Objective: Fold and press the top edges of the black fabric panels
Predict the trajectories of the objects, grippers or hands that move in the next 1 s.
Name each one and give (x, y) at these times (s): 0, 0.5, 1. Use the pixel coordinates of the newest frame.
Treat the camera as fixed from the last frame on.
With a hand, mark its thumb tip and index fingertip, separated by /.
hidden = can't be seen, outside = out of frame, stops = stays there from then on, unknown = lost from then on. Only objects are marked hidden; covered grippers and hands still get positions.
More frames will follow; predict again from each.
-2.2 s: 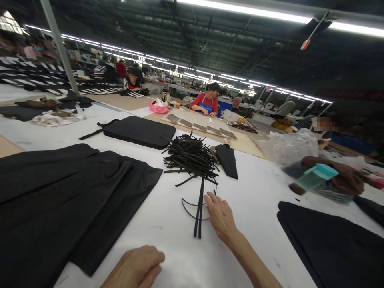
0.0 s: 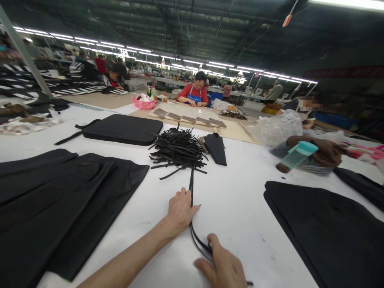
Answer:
thin black fabric strips: (191, 192) (189, 193) (187, 216)
thin curved black fabric strips: (207, 250) (222, 244) (240, 237)
left hand: (194, 204)/(190, 199) (184, 196)/(188, 197) (188, 221)/(190, 219)

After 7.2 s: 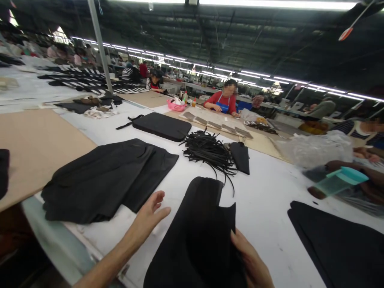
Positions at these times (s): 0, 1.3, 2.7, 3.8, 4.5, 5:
black fabric panel with a slit: (195, 238) (206, 236) (213, 261) (207, 282) outside outside
left hand: (170, 207)/(165, 195) (210, 208)/(210, 225) (173, 195)/(168, 202) outside/(196, 244) outside outside/(153, 277)
right hand: (230, 231)/(220, 223) (212, 222)/(219, 209) (298, 258)/(297, 277) outside/(240, 264) outside outside

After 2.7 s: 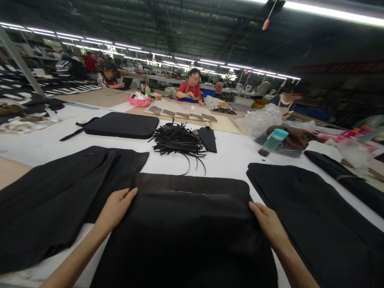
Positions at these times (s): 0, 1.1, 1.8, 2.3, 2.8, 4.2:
black fabric panel with a slit: (189, 232) (187, 251) (187, 270) (188, 259) (185, 247) (190, 248)
left hand: (142, 192)/(139, 200) (171, 269)/(175, 225) outside/(169, 266) outside/(136, 274) (120, 260)/(129, 255) (163, 193)/(161, 192)
right hand: (249, 202)/(250, 215) (217, 253)/(212, 224) outside/(203, 279) outside (234, 256)/(231, 241) (229, 210)/(229, 210)

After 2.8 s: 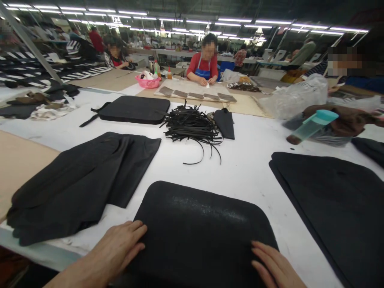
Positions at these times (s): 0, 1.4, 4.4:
left hand: (138, 242)/(146, 236) (176, 182)/(173, 181) (155, 190)/(153, 186)
right hand: (251, 255)/(248, 239) (247, 205)/(246, 205) (247, 204)/(247, 208)

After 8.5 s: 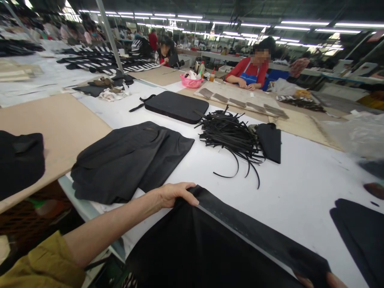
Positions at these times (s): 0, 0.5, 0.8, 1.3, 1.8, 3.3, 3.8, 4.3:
black fabric panel with a slit: (216, 252) (231, 268) (228, 261) (220, 262) (223, 271) (225, 215) stops
long black fabric strips: (256, 172) (256, 172) (256, 172) (256, 172) (256, 172) (256, 172) (264, 180) (313, 182)
left hand: (196, 206)/(202, 194) (197, 209)/(201, 199) (196, 206)/(201, 198) (182, 188)/(189, 183) (176, 208)/(194, 202) (225, 181)/(227, 180) (230, 164)/(236, 163) unknown

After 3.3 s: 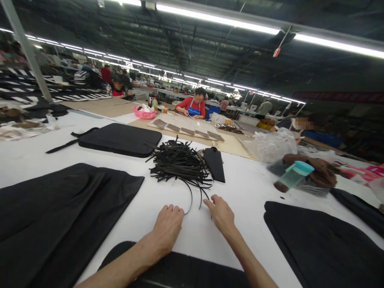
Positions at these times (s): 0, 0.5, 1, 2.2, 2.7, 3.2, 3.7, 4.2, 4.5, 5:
long black fabric strips: (205, 194) (215, 206) (241, 201) (211, 191) (232, 282) outside outside outside outside outside
left hand: (177, 224)/(181, 221) (183, 198)/(190, 194) unknown
right hand: (208, 200)/(211, 204) (214, 207)/(214, 208) (256, 215)/(262, 220) (223, 184)/(225, 190) outside outside outside outside outside outside

